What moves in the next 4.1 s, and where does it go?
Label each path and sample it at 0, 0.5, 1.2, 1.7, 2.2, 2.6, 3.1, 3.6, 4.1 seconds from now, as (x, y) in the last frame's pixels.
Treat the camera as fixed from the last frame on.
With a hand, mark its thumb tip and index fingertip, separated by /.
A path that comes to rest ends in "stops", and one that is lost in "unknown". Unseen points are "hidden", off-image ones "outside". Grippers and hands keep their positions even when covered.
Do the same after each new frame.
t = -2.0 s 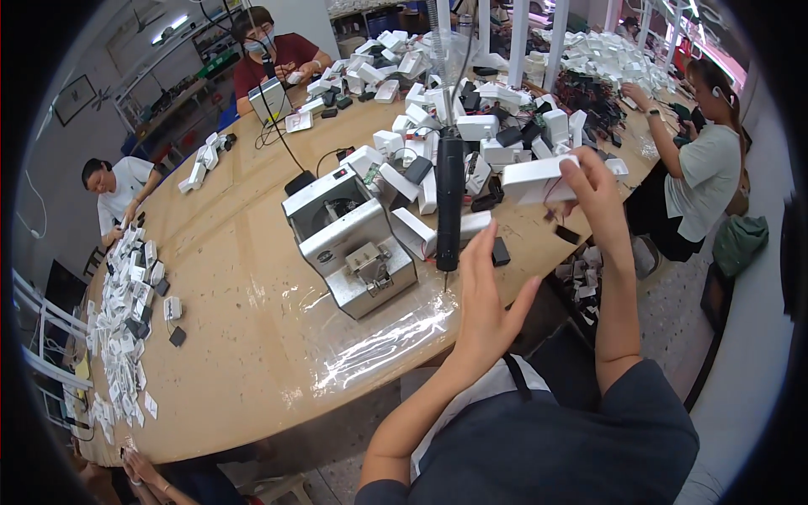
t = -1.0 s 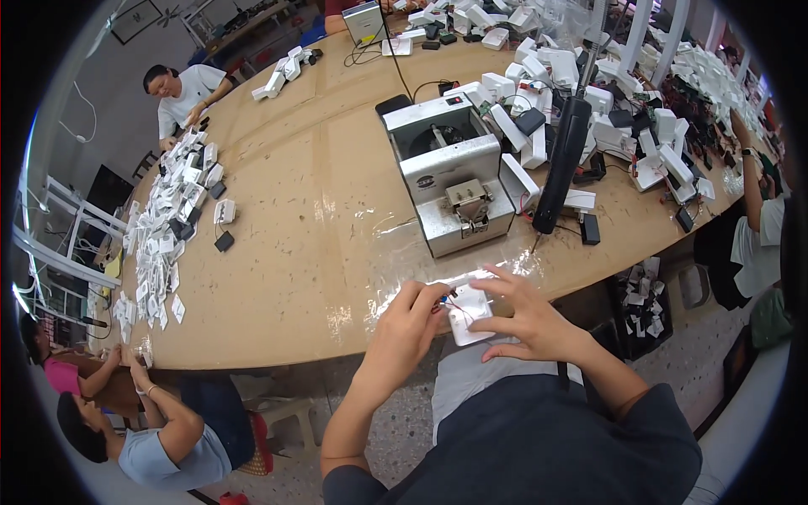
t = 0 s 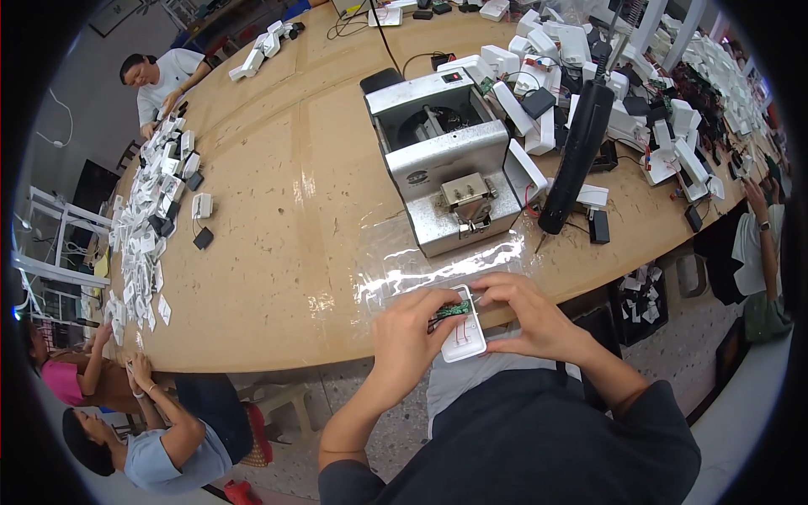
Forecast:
black electric screwdriver: (574, 158) (585, 153) (525, 107) (518, 119) (503, 120) (474, 113) (522, 195) (527, 246) (516, 254)
right hand: (487, 346)/(484, 297) (575, 143)/(569, 124) (550, 143)/(484, 76) (491, 183)/(480, 99) (497, 188)/(456, 96) (487, 154)/(437, 84) (550, 270)/(461, 151) (541, 318)/(471, 207) (522, 321)/(468, 215)

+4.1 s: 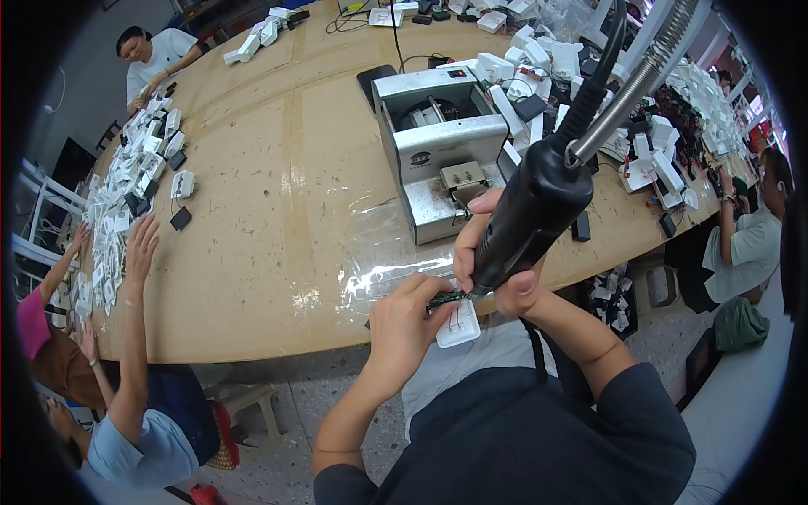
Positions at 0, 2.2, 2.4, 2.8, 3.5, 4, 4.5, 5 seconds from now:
black electric screwdriver: (530, 217) (563, 152) (563, 152) (563, 152) (591, 134) (540, 86) (510, 87) (530, 102)
left hand: (454, 305)/(446, 291) (433, 325)/(440, 296) (430, 314)/(434, 286) (454, 301)/(447, 287) stops
right hand: (533, 285)/(470, 195) (463, 357)/(459, 331) (459, 350)/(454, 320) (466, 352)/(471, 275) (604, 132)/(573, 100) (540, 122)/(508, 73) (506, 109)/(485, 67) (536, 167)/(478, 73)

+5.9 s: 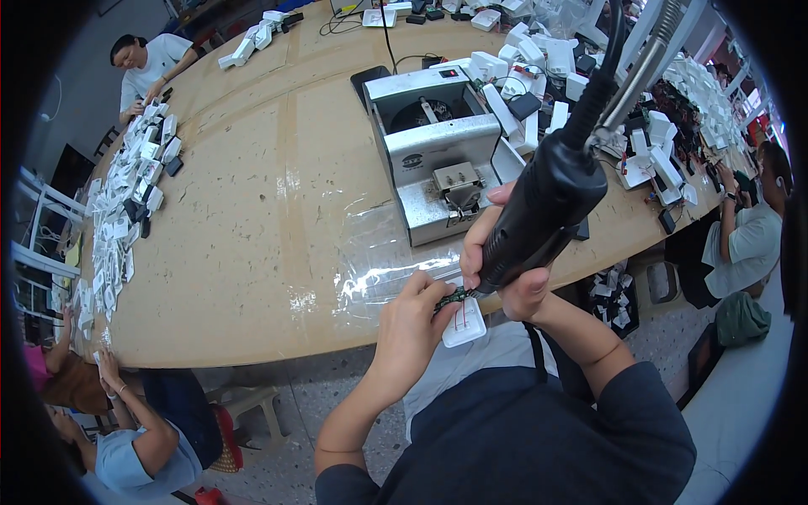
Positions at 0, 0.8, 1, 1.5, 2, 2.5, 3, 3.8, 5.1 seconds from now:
black electric screwdriver: (539, 215) (561, 216) (569, 212) (616, 153) stops
white plastic housing with wired circuit board: (461, 314) (405, 325) (184, 238) (165, 206) stops
white plastic housing with wired circuit board: (508, 160) (508, 160) (508, 160) (508, 160) (506, 165) (489, 277) (439, 319) (448, 308) (455, 311)
left hand: (456, 306)/(450, 291) (397, 317)/(395, 302) (179, 240)/(171, 216) (477, 325)/(482, 291) (539, 215)/(516, 197) (428, 307)/(439, 300) (414, 311)/(421, 294) (439, 311)/(439, 294) (452, 305)/(445, 289)
right hand: (552, 286)/(484, 195) (594, 261)/(510, 185) (574, 229)/(553, 185) (577, 172)/(581, 146) (531, 194)/(531, 181) (513, 313)/(522, 296) (448, 351)/(439, 309) (453, 347)/(441, 289) (464, 342)/(461, 296)

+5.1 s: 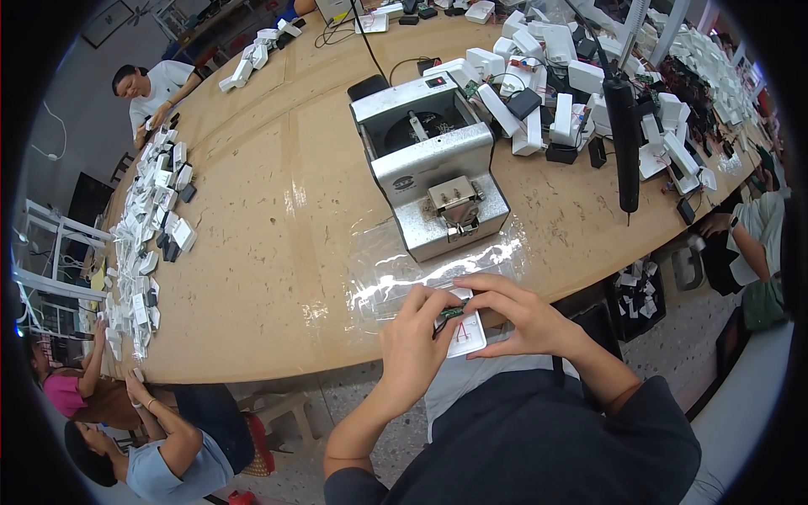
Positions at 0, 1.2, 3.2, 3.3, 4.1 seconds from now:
black electric screwdriver: (622, 144) (588, 107) (535, 243) (535, 242) (552, 208)
white plastic housing with wired circuit board: (462, 324) (468, 323) (472, 329) (472, 328) (295, 310)
left hand: (461, 317)/(453, 302) (471, 317)/(461, 314) (474, 316)/(461, 311) (474, 316)/(461, 311) (288, 304)/(279, 295)
right hand: (475, 353)/(469, 309) (688, 136)/(540, 38) (548, 320)/(484, 220) (547, 321)/(484, 221) (574, 233)/(540, 180)

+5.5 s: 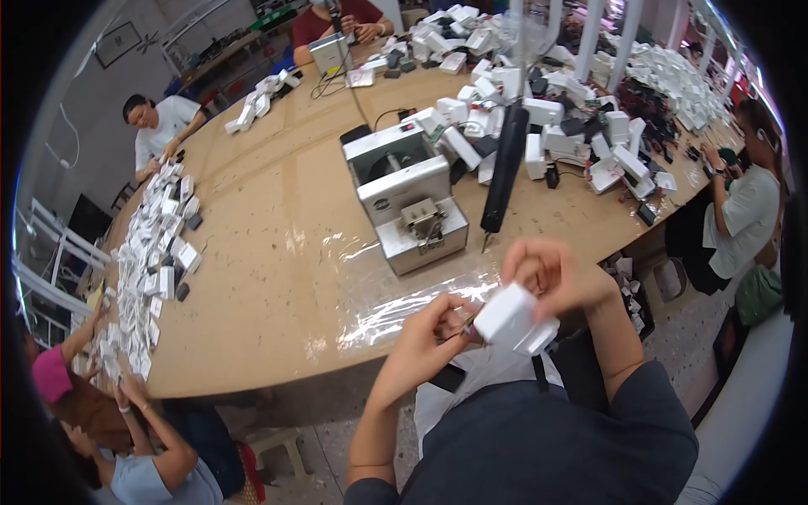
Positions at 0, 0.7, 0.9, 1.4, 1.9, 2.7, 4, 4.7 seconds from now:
black electric screwdriver: (504, 169) (504, 169) (504, 169) (504, 169) (504, 169) (504, 169) (415, 138) (469, 234)
white plastic housing with wired circuit board: (515, 321) (419, 336) (426, 328) (429, 329) (432, 333) (442, 328) (444, 326) (448, 333)
left hand: (461, 333)/(462, 305) (406, 334)/(411, 306) (418, 322)/(408, 295) (414, 340)/(414, 307) (437, 331)/(419, 313) (443, 324)/(432, 319) (444, 320)/(433, 313) (444, 320)/(434, 311)
right hand: (521, 322)/(493, 274) (428, 370)/(429, 353) (424, 357)/(425, 333) (447, 356)/(428, 337) (445, 361)/(429, 314) (502, 160)/(495, 152) (410, 161)/(397, 129) (479, 278)/(436, 222)

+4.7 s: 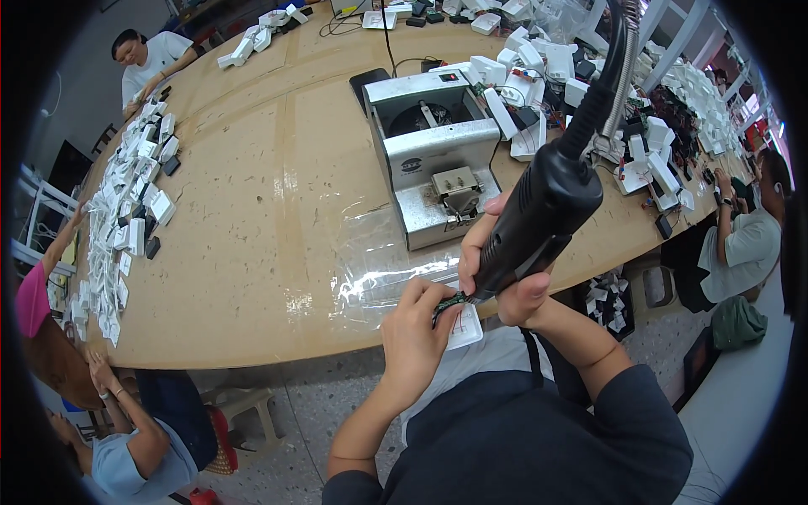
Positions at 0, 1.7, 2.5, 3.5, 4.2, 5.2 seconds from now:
black electric screwdriver: (533, 225) (558, 152) stops
white plastic housing with wired circuit board: hidden (605, 134) (633, 187) (462, 307) (454, 313) (452, 315)
left hand: (459, 306)/(449, 294) (521, 325)/(530, 283) (573, 301)/(575, 239) (420, 322)/(420, 302) (422, 339)/(449, 311) (453, 321)/(446, 293)
right hand: (551, 288)/(483, 198) (611, 164)/(614, 136) (660, 202)/(630, 144) (487, 312)/(472, 321) (470, 346)/(448, 319) (469, 349)/(465, 298)

